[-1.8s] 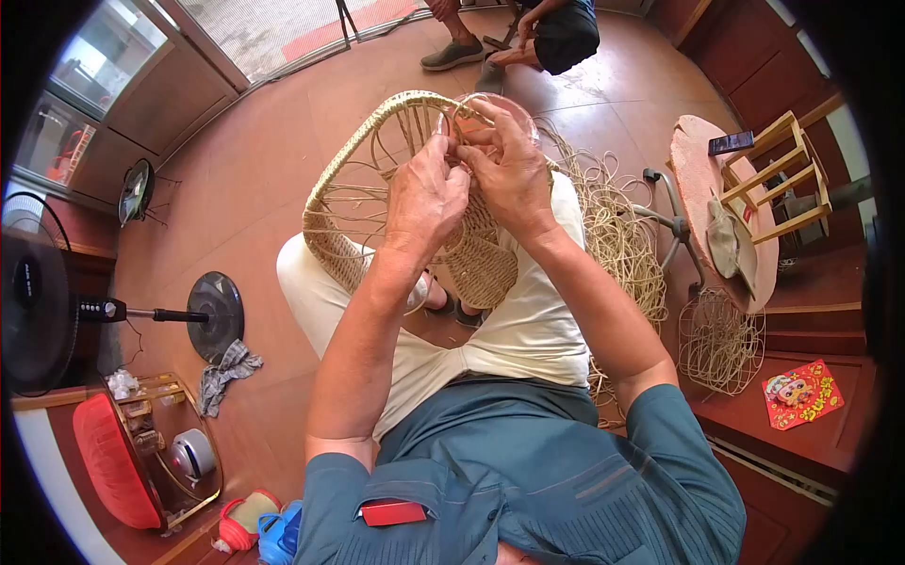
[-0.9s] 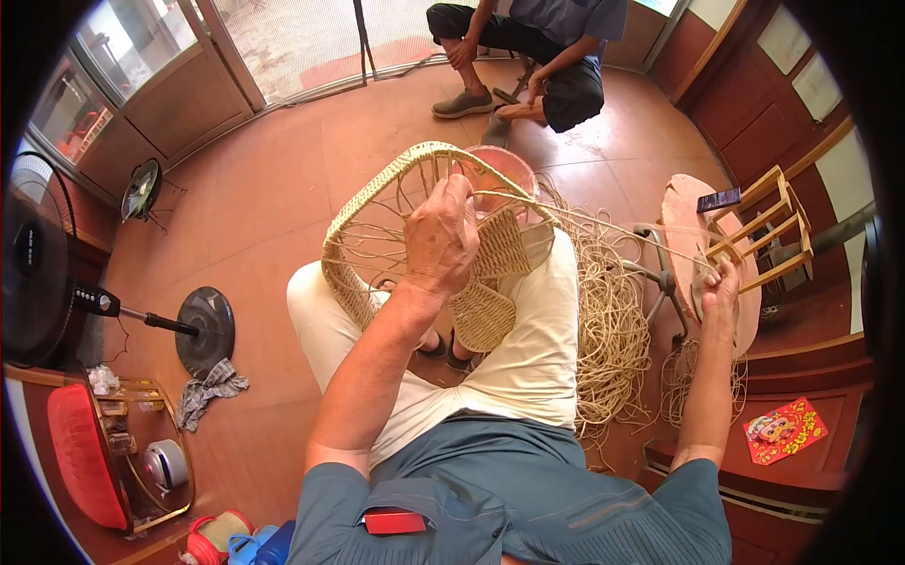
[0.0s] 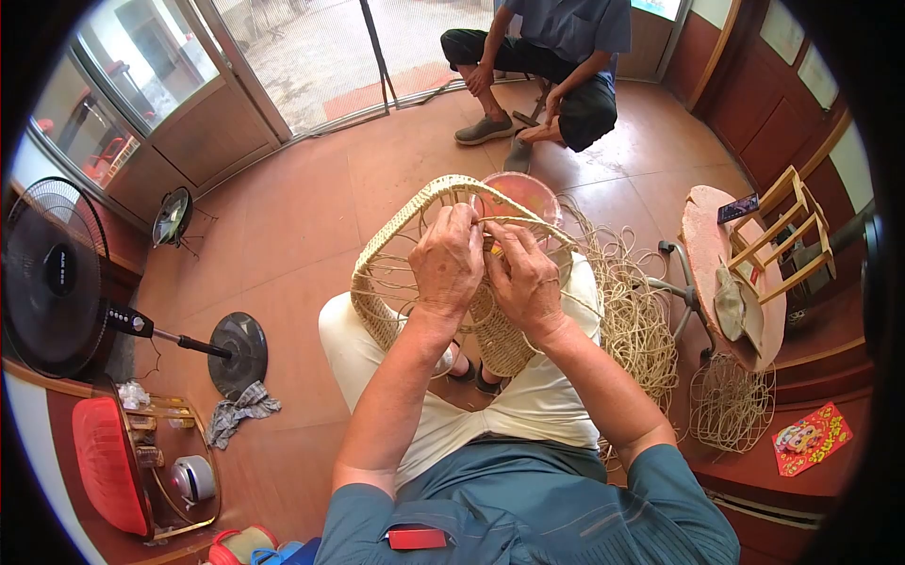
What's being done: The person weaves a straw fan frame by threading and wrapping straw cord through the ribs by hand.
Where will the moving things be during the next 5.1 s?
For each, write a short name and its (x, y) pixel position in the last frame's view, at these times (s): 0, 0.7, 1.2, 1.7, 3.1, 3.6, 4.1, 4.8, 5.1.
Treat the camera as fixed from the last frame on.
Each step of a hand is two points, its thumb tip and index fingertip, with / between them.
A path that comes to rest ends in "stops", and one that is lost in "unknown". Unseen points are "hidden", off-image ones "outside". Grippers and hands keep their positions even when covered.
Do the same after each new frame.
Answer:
straw weaving cord: (520, 220) (517, 213) (496, 219) (411, 203) (374, 251) (296, 283) (296, 287) (358, 304) (376, 318)
left hand: (477, 223)/(472, 222) (475, 226)/(470, 214) (444, 236)/(444, 216) (362, 192)/(358, 193) (316, 263)/(316, 261) (182, 317)/(192, 329) (181, 327)/(194, 341) (284, 319)/(292, 315) (367, 331)/(371, 331)
right hand: (493, 258)/(492, 225) (477, 260)/(479, 232) (477, 265)/(477, 229) (444, 275)/(437, 240) (444, 270)/(437, 245) (425, 258)/(420, 253) (427, 261)/(420, 255) (435, 237)/(444, 238) (432, 245)/(441, 244)

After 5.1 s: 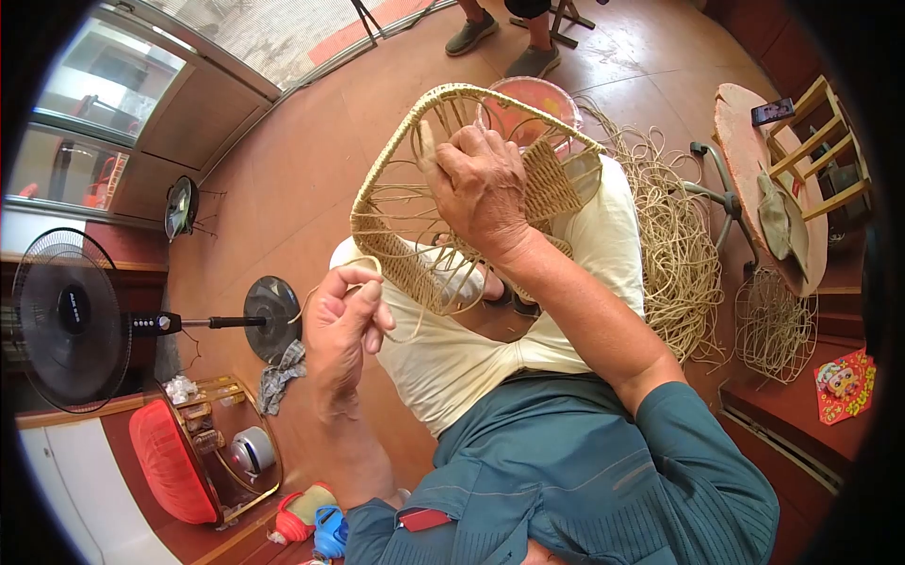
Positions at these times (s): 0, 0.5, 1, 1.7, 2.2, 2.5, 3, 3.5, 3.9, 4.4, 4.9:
straw weaving cord: (376, 263) (431, 157) (407, 181) (286, 242) (448, 129) (442, 110) (378, 301) (481, 133) (531, 102) (479, 95) (452, 114)
left hand: (368, 279)/(374, 277) (412, 187)/(383, 140) (387, 210)/(371, 181) (129, 369)/(130, 361) (436, 164)/(429, 158) (440, 149)/(433, 157) (450, 163)/(458, 156) (470, 166)/(464, 148) (493, 138)/(484, 140) (503, 151)/(503, 138) (501, 153)/(495, 143)
right hand: (428, 167)/(439, 164) (434, 180)/(442, 171) (425, 191)/(430, 165) (435, 157)/(433, 163) (484, 124)/(476, 133) (463, 123)/(458, 110) (462, 153)/(443, 78) (508, 133)/(501, 123) (592, 70)/(586, 49) (524, 143)/(524, 103) (520, 126)/(527, 111)

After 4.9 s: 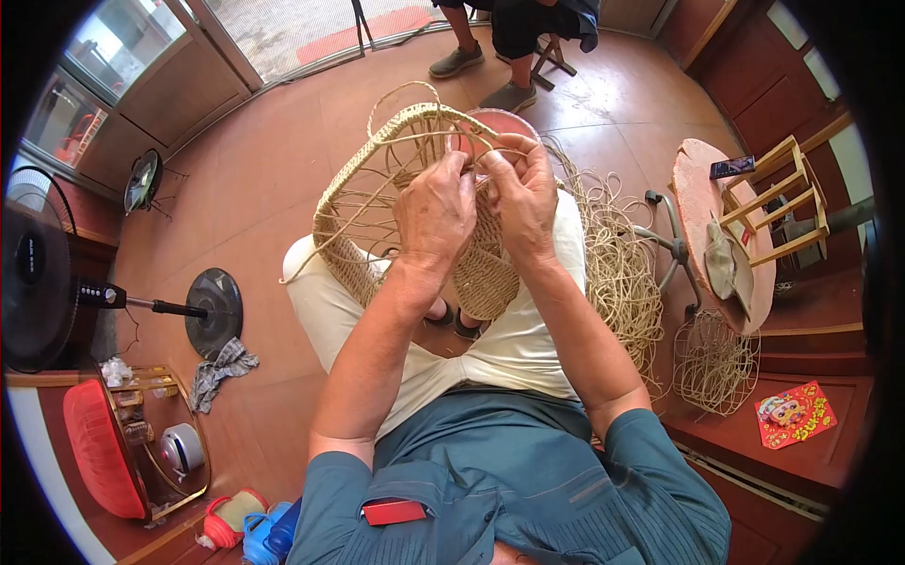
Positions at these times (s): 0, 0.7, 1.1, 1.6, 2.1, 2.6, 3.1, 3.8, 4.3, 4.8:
straw weaving cord: (431, 130) (599, 165) (582, 155) (496, 150) (493, 143) (609, 158) (485, 145) (483, 134) (478, 138) (431, 147)
left hand: (469, 173)/(465, 163) (480, 171)/(478, 163) (466, 156)/(461, 153) (475, 170)/(472, 159) (479, 172)/(465, 158) (487, 159)/(476, 157) (452, 150)/(441, 153) (449, 138)/(440, 131) (453, 151)/(441, 134) (406, 164)/(401, 141)
right hand: (491, 151)/(499, 138) (717, 169)/(728, 177) (693, 171)/(702, 167) (522, 189)/(523, 161) (507, 143)/(511, 127) (740, 166)/(740, 170) (514, 196)/(505, 169) (451, 182)/(452, 159) (445, 181)/(451, 165) (447, 191)/(445, 158)

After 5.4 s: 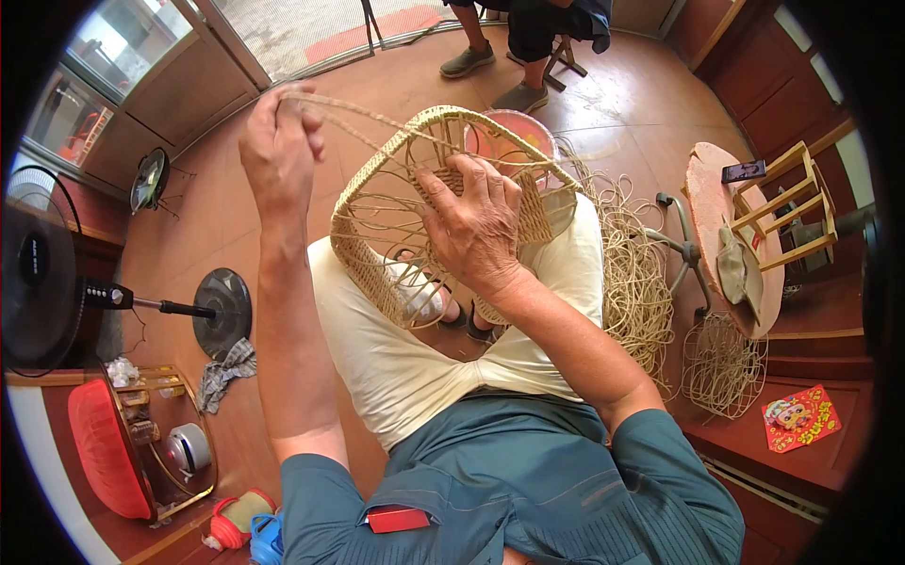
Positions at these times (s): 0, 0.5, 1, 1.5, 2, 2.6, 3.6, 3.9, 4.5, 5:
straw weaving cord: (371, 117) (404, 108) (408, 117) (399, 121) (404, 122) (371, 205) (328, 267) (361, 228) (504, 180) (428, 174)
left hand: (294, 91)/(311, 89) (395, 128)/(390, 93) (402, 199)/(364, 147) (403, 200)/(376, 142) (403, 179)/(398, 132) (330, 241)/(322, 249) (214, 445)/(225, 433) (307, 390)/(331, 372) (400, 185)/(392, 136) (362, 188)/(359, 163)
right hand: (431, 209)/(422, 169) (424, 201)/(418, 170) (423, 199)/(420, 173) (422, 199)/(426, 170) (426, 201)/(435, 161) (423, 204)/(427, 174) (424, 173)/(434, 169) (423, 170)/(429, 170) (416, 189)/(422, 174) (406, 190)/(422, 168)

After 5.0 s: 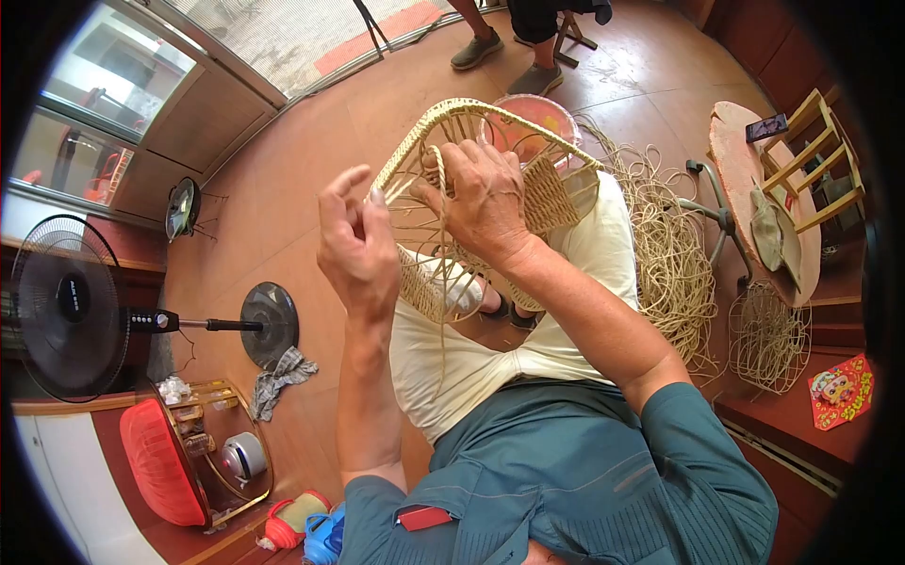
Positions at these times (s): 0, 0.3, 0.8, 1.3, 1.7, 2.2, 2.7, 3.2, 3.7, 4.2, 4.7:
straw weaving cord: (438, 172) (379, 249) (555, 268) (517, 207) (464, 178) (452, 167) (538, 133) (521, 85) (505, 96) (577, 141) (617, 146)
left hand: (375, 195)/(368, 172) (317, 332)/(283, 301) (393, 216)/(394, 191) (445, 152)/(435, 168) (464, 162)/(461, 165) (462, 168)/(455, 164) (487, 158)/(488, 150) (504, 157)/(498, 158) (501, 163)/(500, 155) (515, 158)/(510, 146) (494, 141)/(488, 143)
right hand: (421, 190)/(434, 167) (421, 189)/(429, 182) (465, 157)/(475, 155) (464, 146)/(470, 134) (459, 157)/(445, 99) (473, 157)/(473, 127) (604, 102)/(603, 94) (545, 150)/(537, 128) (507, 143)/(518, 113) (643, 134)/(641, 121) (676, 109)/(675, 81)

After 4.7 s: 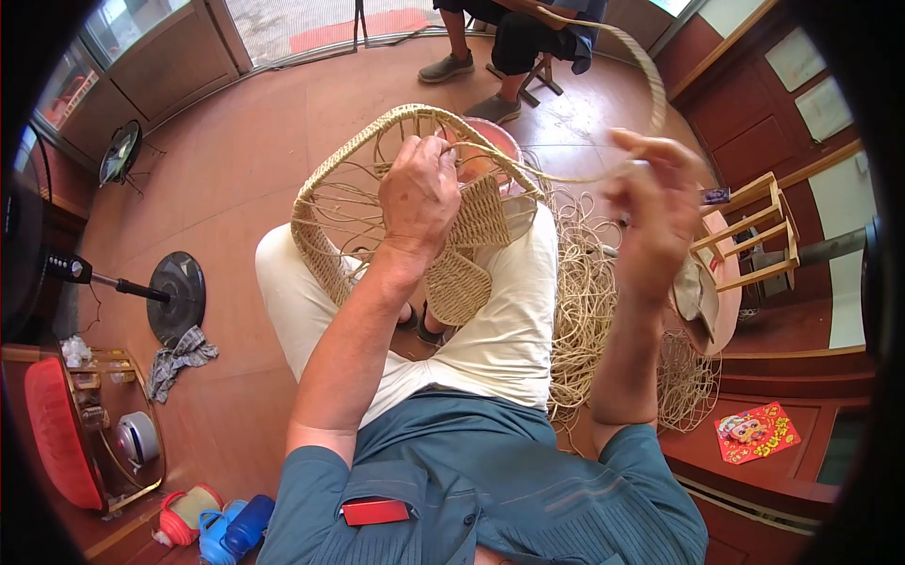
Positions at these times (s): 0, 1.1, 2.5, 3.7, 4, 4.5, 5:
straw weaving cord: (573, 179) (495, 163) (450, 132) (418, 138) (355, 116) (427, 95) (456, 107)
left hand: (453, 151)/(447, 152) (476, 173)/(469, 157) (440, 136)/(437, 123) (409, 155)/(406, 133) (293, 119)/(296, 103) (414, 29)/(447, 20) (356, 167)/(349, 114)
right hand: (639, 158)/(646, 135) (533, 156)/(535, 147) (444, 172)/(445, 146) (430, 184)/(426, 152) (408, 194)/(401, 161) (377, 202)/(384, 156) (380, 184)/(385, 165)

